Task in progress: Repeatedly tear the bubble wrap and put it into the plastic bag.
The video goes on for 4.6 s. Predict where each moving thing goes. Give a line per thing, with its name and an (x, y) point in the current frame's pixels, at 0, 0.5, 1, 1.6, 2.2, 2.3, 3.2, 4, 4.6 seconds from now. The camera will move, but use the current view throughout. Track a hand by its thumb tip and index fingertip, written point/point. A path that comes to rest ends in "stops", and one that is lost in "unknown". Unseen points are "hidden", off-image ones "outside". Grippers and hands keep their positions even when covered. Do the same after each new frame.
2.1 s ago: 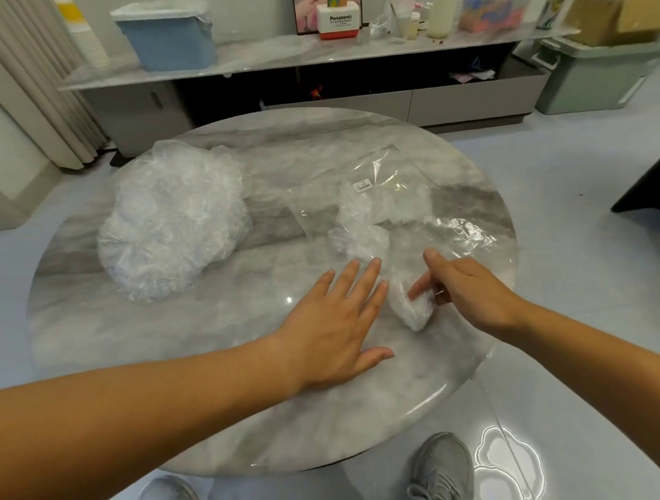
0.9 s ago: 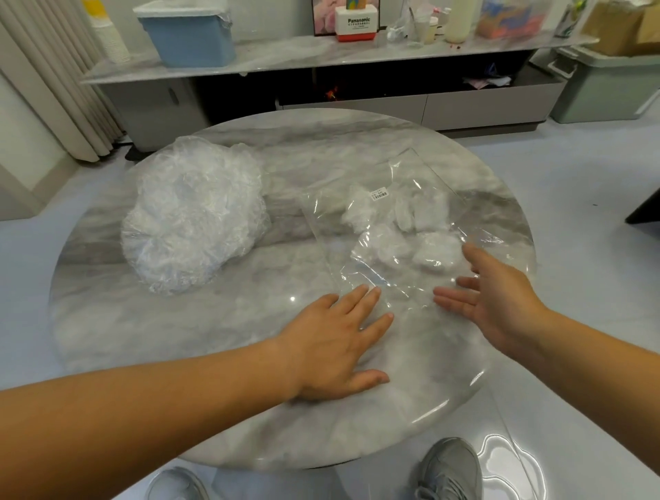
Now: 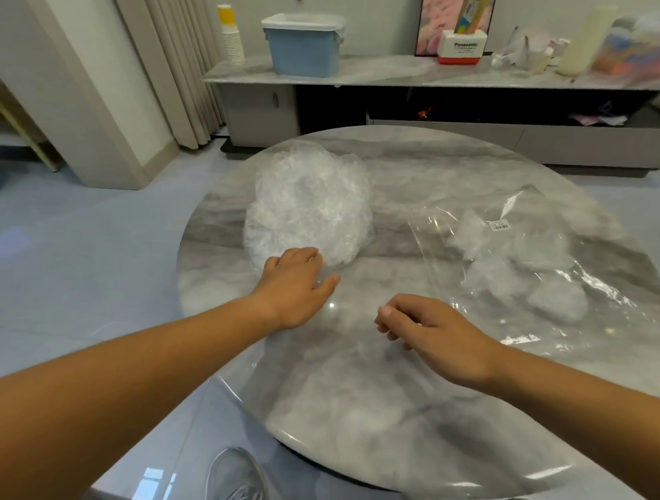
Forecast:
clear crinkled plastic wrap piece: (304, 247) (343, 265) (372, 332) (376, 326) (376, 337) (376, 337) (378, 342) (382, 358) (383, 359)
left hand: (335, 274)/(321, 277) (347, 308)/(338, 263) (345, 424)/(360, 390) (349, 390)/(357, 359) (360, 346)/(344, 336) (359, 346)/(340, 330) (356, 322)/(351, 287) (373, 317)/(358, 325) (361, 360)/(336, 334)
right hand: (382, 306)/(382, 331) (404, 284)/(396, 301) (401, 419)/(391, 387) (406, 404)/(388, 370) (398, 349)/(406, 343) (399, 353)/(411, 344) (404, 313)/(403, 317) (411, 326)/(413, 350) (414, 320)/(414, 332)

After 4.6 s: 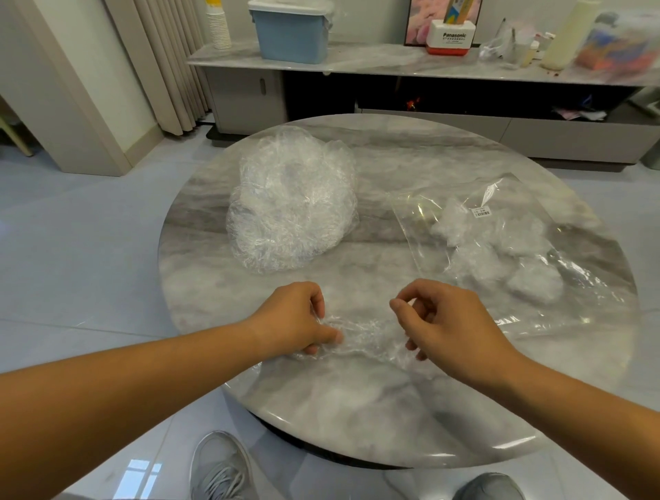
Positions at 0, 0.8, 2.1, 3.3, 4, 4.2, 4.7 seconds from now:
clear crinkled plastic wrap piece: (363, 338) (338, 337) (388, 351) (371, 347) (370, 351) (385, 327) (419, 314)
left hand: (342, 341)/(319, 316) (331, 327)/(296, 313) (355, 343)/(370, 339) (355, 346)/(359, 299) (343, 333)/(366, 336) (350, 334)/(374, 318) (402, 320)/(405, 298)
right hand: (393, 300)/(393, 311) (363, 380)/(350, 355) (406, 323)/(405, 310) (384, 347)/(370, 343) (385, 379)/(364, 360) (399, 315)/(388, 332) (438, 291)/(411, 310)

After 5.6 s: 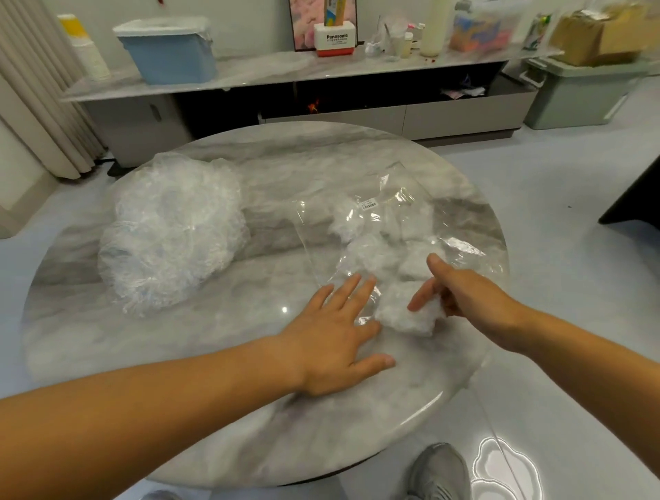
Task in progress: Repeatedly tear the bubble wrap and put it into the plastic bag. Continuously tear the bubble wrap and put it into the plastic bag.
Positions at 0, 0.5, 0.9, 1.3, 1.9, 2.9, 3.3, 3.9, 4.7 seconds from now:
clear plastic bag with label: (392, 245) (398, 244) (383, 240) (382, 240) (377, 238) (378, 243) stops
clear crinkled plastic wrap piece: (408, 308) (410, 324) (393, 309) (387, 290) (376, 264) (347, 267) stops
clear crinkled plastic wrap piece: hidden hidden hidden hidden hidden hidden (149, 270) (197, 347) (227, 339)
left hand: (390, 357)/(384, 321) (388, 350)/(374, 281) (379, 348)/(368, 276) (379, 350)/(356, 274) (373, 378)/(362, 307) (222, 294)/(217, 283) (175, 321)/(185, 291) (212, 441)/(237, 401) (201, 368)/(210, 343)
right hand: (428, 256)/(410, 311) (421, 262)/(407, 326) (412, 253)/(387, 311) (411, 250)/(378, 297) (416, 233)/(386, 259) (272, 267)/(275, 296) (209, 267)/(234, 290) (223, 404)/(235, 371) (246, 354)/(258, 362)

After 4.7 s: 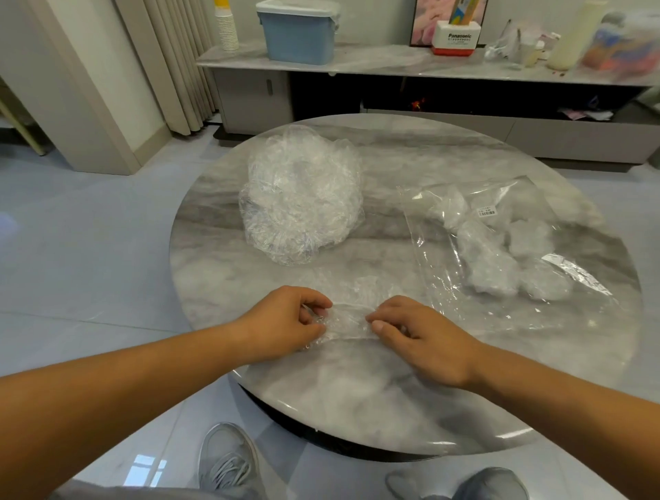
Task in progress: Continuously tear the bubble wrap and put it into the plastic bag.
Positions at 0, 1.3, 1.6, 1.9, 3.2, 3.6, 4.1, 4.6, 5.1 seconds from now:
clear crinkled plastic wrap piece: (351, 307) (352, 314) (355, 325) (356, 327) (329, 318) (325, 320) (321, 323) (358, 329) (379, 337)
left hand: (322, 326)/(331, 307) (336, 304)/(317, 269) (341, 292)/(330, 292) (342, 289)/(335, 301) (327, 315)/(297, 300) (317, 304)/(296, 294) (318, 306)/(301, 300) (337, 312)/(345, 318) (346, 318)/(356, 313)
right hand: (373, 325)/(373, 335) (373, 297)/(372, 280) (385, 279)/(383, 282) (378, 276)/(372, 276) (350, 352)/(349, 335) (358, 367)/(345, 336) (347, 374)/(336, 344) (376, 362)/(366, 345) (386, 338)/(391, 334)

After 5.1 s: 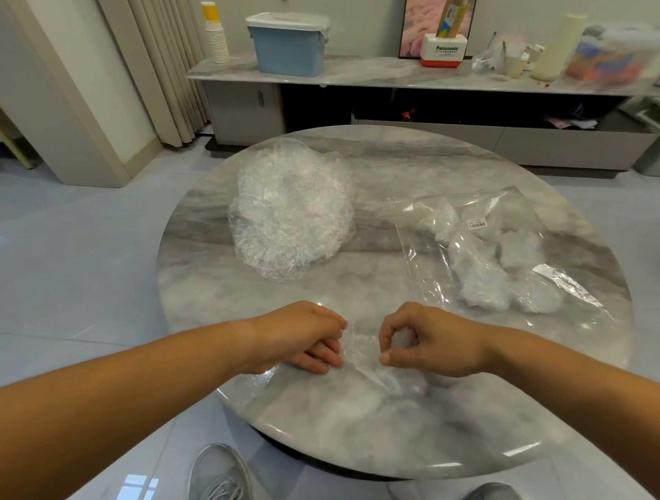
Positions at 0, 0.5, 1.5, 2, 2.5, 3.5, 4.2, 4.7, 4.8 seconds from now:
clear plastic bag with label: (493, 265) (493, 265) (493, 265) (493, 265) (493, 265) (509, 265) (517, 267) (502, 264) (498, 262)
clear crinkled plastic wrap piece: (371, 356) (365, 346) (338, 337) (348, 353) (403, 315) (526, 335) (518, 357) (491, 314) (480, 308)
left hand: (337, 337)/(348, 331) (339, 335)/(348, 328) (334, 305)/(322, 302) (351, 341)/(337, 337) (401, 297)/(397, 302) (493, 375)/(475, 311) (477, 376)/(463, 303) (472, 387)/(469, 309) (471, 387)/(462, 310)
right hand: (378, 357)/(384, 352) (380, 347)/(399, 359) (352, 391)/(332, 346) (369, 407)/(345, 365) (401, 305)/(396, 311) (545, 287)/(514, 328) (539, 300)/(505, 354) (526, 280)/(474, 309) (523, 276)/(468, 304)

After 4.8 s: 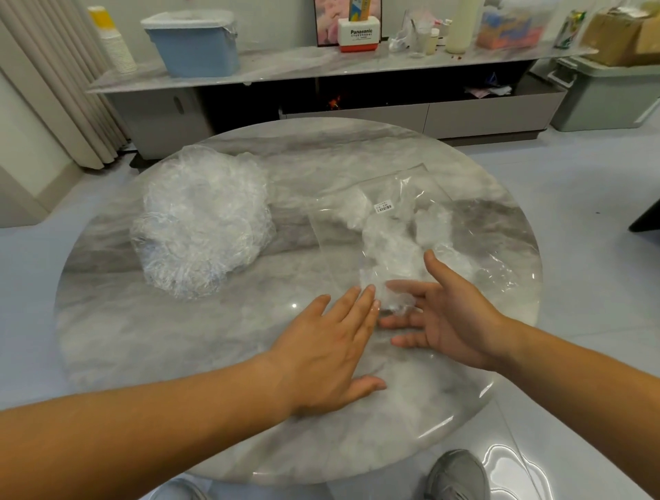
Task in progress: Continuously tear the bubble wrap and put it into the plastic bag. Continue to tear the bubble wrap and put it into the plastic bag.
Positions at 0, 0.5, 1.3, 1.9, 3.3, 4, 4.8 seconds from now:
clear plastic bag with label: (402, 242) (386, 240) (379, 241) (371, 241) stops
clear crinkled plastic wrap piece: (391, 291) (376, 279) (354, 270) stops
clear crinkled plastic wrap piece: hidden hidden hidden hidden (227, 341) (253, 326) (249, 326)
left hand: (384, 373)/(374, 296) (372, 377)/(364, 306) (370, 385)/(376, 313) (236, 286)/(227, 269) (241, 452)/(265, 399) (249, 363)/(249, 328) (244, 350)/(230, 322)
right hand: (422, 253)/(383, 288) (420, 250)/(393, 279) (410, 271)/(397, 299) (285, 320)/(288, 309) (250, 387)/(271, 410) (278, 355)/(286, 345) (266, 355)/(262, 354)

